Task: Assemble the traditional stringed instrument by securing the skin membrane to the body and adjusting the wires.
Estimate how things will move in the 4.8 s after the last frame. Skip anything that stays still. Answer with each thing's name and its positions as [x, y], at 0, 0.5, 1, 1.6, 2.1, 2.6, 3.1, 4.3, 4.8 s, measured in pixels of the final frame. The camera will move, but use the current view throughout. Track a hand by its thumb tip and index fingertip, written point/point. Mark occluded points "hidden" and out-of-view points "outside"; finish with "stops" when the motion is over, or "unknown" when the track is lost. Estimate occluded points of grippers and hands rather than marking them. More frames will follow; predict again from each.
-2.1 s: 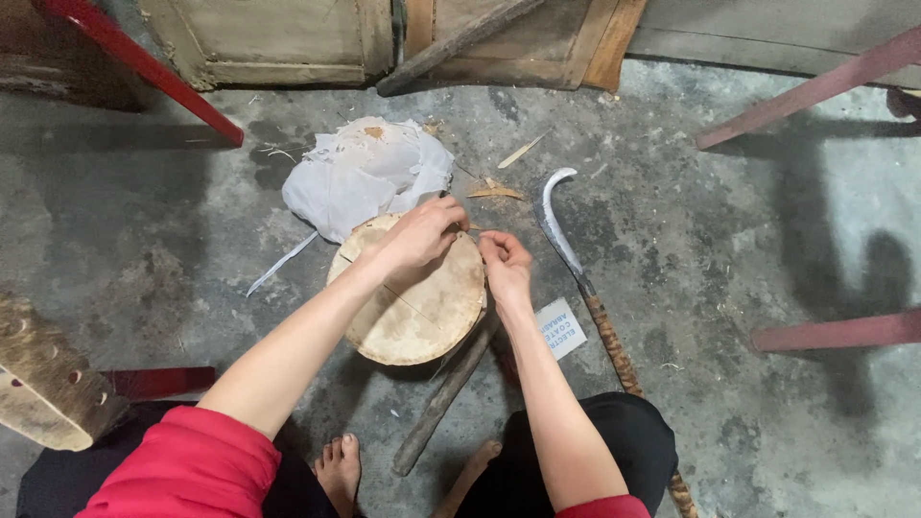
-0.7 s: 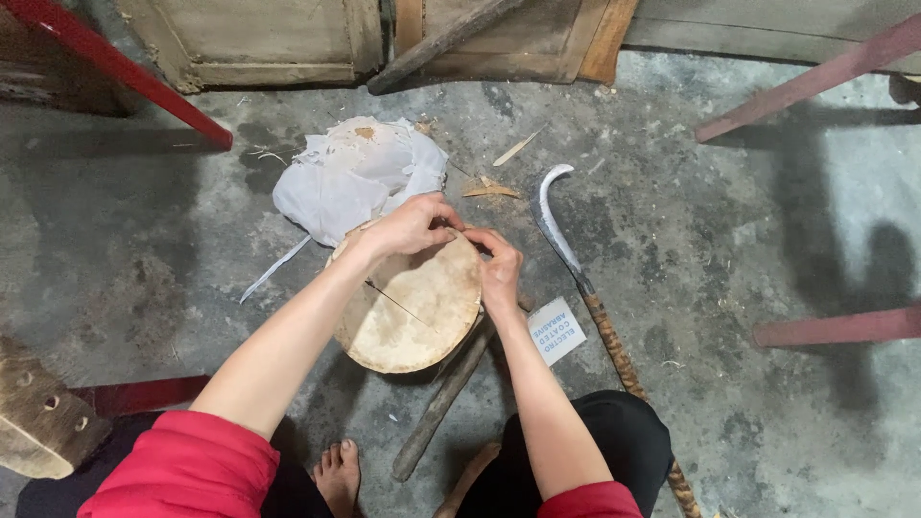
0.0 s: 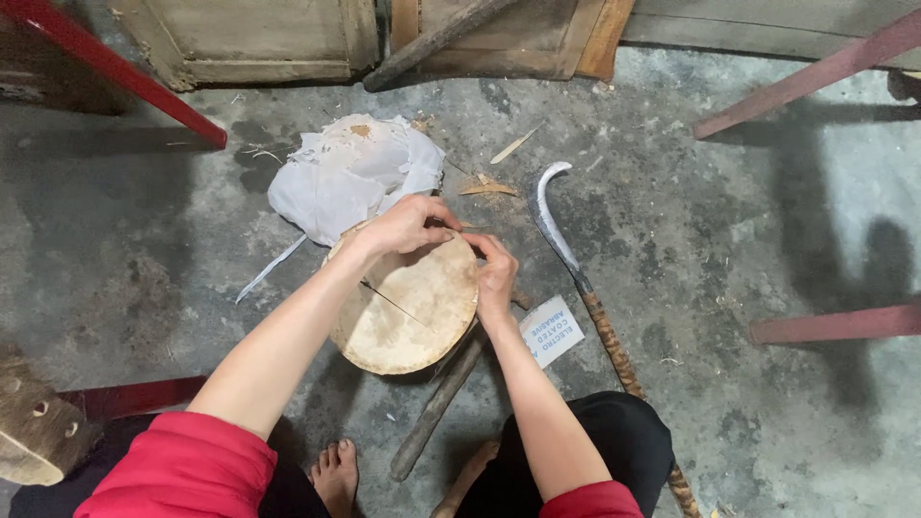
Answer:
right hand: [452, 249]/[458, 239] [457, 244]/[459, 236] [463, 240]/[466, 234] [465, 240]/[467, 232] [455, 239]/[458, 233] [461, 239]/[459, 236] [461, 242]/[464, 230] [469, 238]/[469, 233] [467, 235]/[470, 228]

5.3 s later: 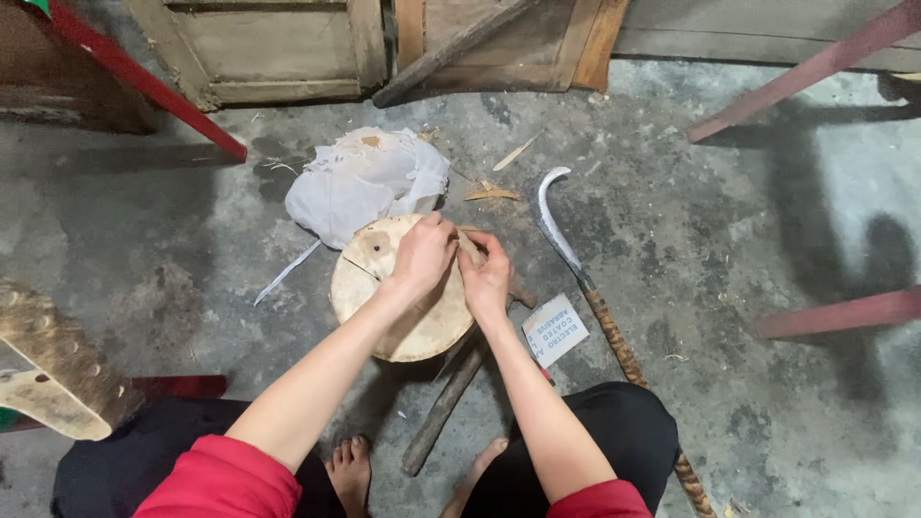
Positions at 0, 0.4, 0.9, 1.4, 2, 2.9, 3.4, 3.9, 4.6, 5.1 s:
round skin-covered instrument body: [404, 288] [404, 296] [402, 298] [402, 299] [403, 301] [401, 295] [393, 280] stops
left hand: [453, 245]/[450, 243] [451, 246]/[447, 242] [451, 247]/[445, 247] [458, 243]/[449, 253] [469, 248]/[456, 262] [309, 250]/[304, 241] [330, 289]/[317, 266] [340, 287]/[320, 261] [328, 287]/[317, 262] [292, 260]/[325, 245]
right hand: [459, 250]/[468, 232] [463, 252]/[468, 244] [462, 256]/[463, 251] [461, 250]/[465, 250] [471, 258]/[463, 235] [510, 301]/[507, 301] [484, 315]/[483, 297] [451, 271]/[476, 254] [450, 253]/[459, 229] [483, 228]/[472, 224]

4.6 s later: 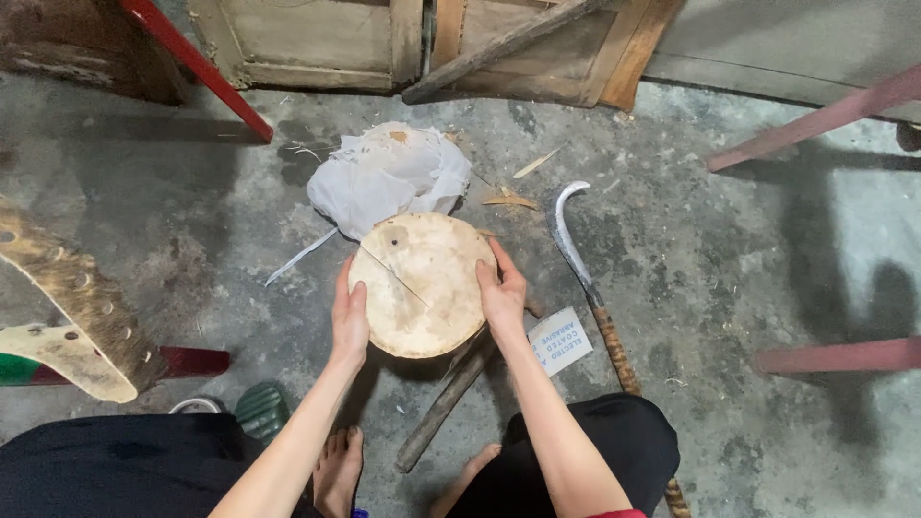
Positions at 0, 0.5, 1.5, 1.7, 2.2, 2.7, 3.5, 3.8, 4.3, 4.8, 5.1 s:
round skin-covered instrument body: [423, 285] [422, 280] [410, 298] [399, 315] [392, 320] [405, 306] [394, 307] [390, 305] [395, 304] [403, 302] [404, 300]
left hand: [358, 287]/[349, 260] [329, 257]/[358, 244] [349, 224]/[362, 224] [349, 242]/[348, 234] [358, 285]/[348, 255] [473, 338]/[456, 296] [464, 326]/[455, 328] [456, 320]/[458, 328] [470, 321]/[467, 325] [471, 338]/[463, 306] [476, 348]/[465, 310]
right hand: [482, 265]/[493, 241] [520, 245]/[506, 238] [517, 261]/[494, 256] [514, 274]/[485, 270] [486, 282]/[453, 278] [483, 301]/[486, 286] [483, 307]/[476, 290] [487, 306]/[470, 289] [477, 298]/[476, 283] [472, 301]/[480, 297] [466, 298]/[476, 293]

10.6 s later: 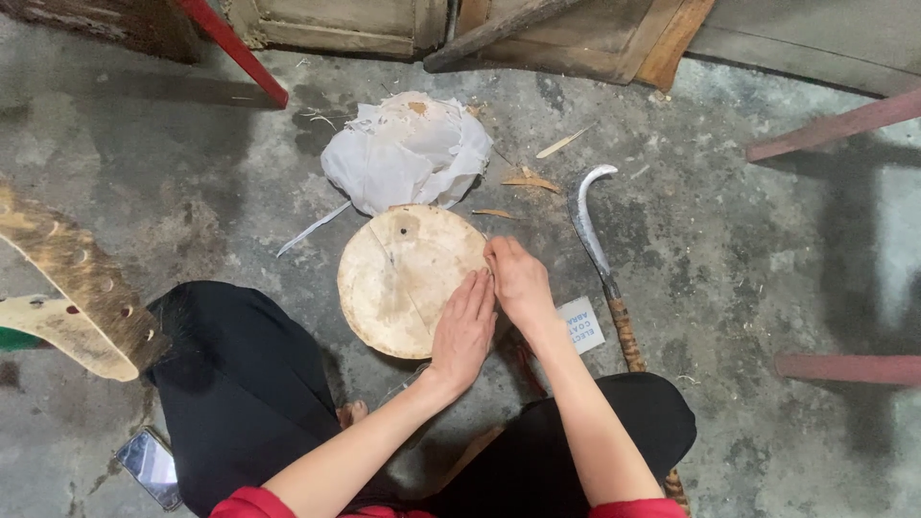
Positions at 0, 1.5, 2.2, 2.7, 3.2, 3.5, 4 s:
wooden-handled claw hammer: hidden [509, 380] [518, 380] [516, 381] [517, 381] [518, 382] [527, 382]
left hand: [493, 313]/[490, 281] [486, 262]/[483, 262] [489, 251]/[485, 258] [481, 254]/[480, 258] [479, 256]/[483, 256] [485, 255]/[482, 261] [480, 258]/[486, 246]
right hand: [489, 256]/[490, 258] [527, 319]/[520, 326] [509, 354]/[499, 345] [502, 354]/[506, 365] [504, 356]/[503, 369] [504, 355]/[508, 370] [519, 343]/[506, 339]

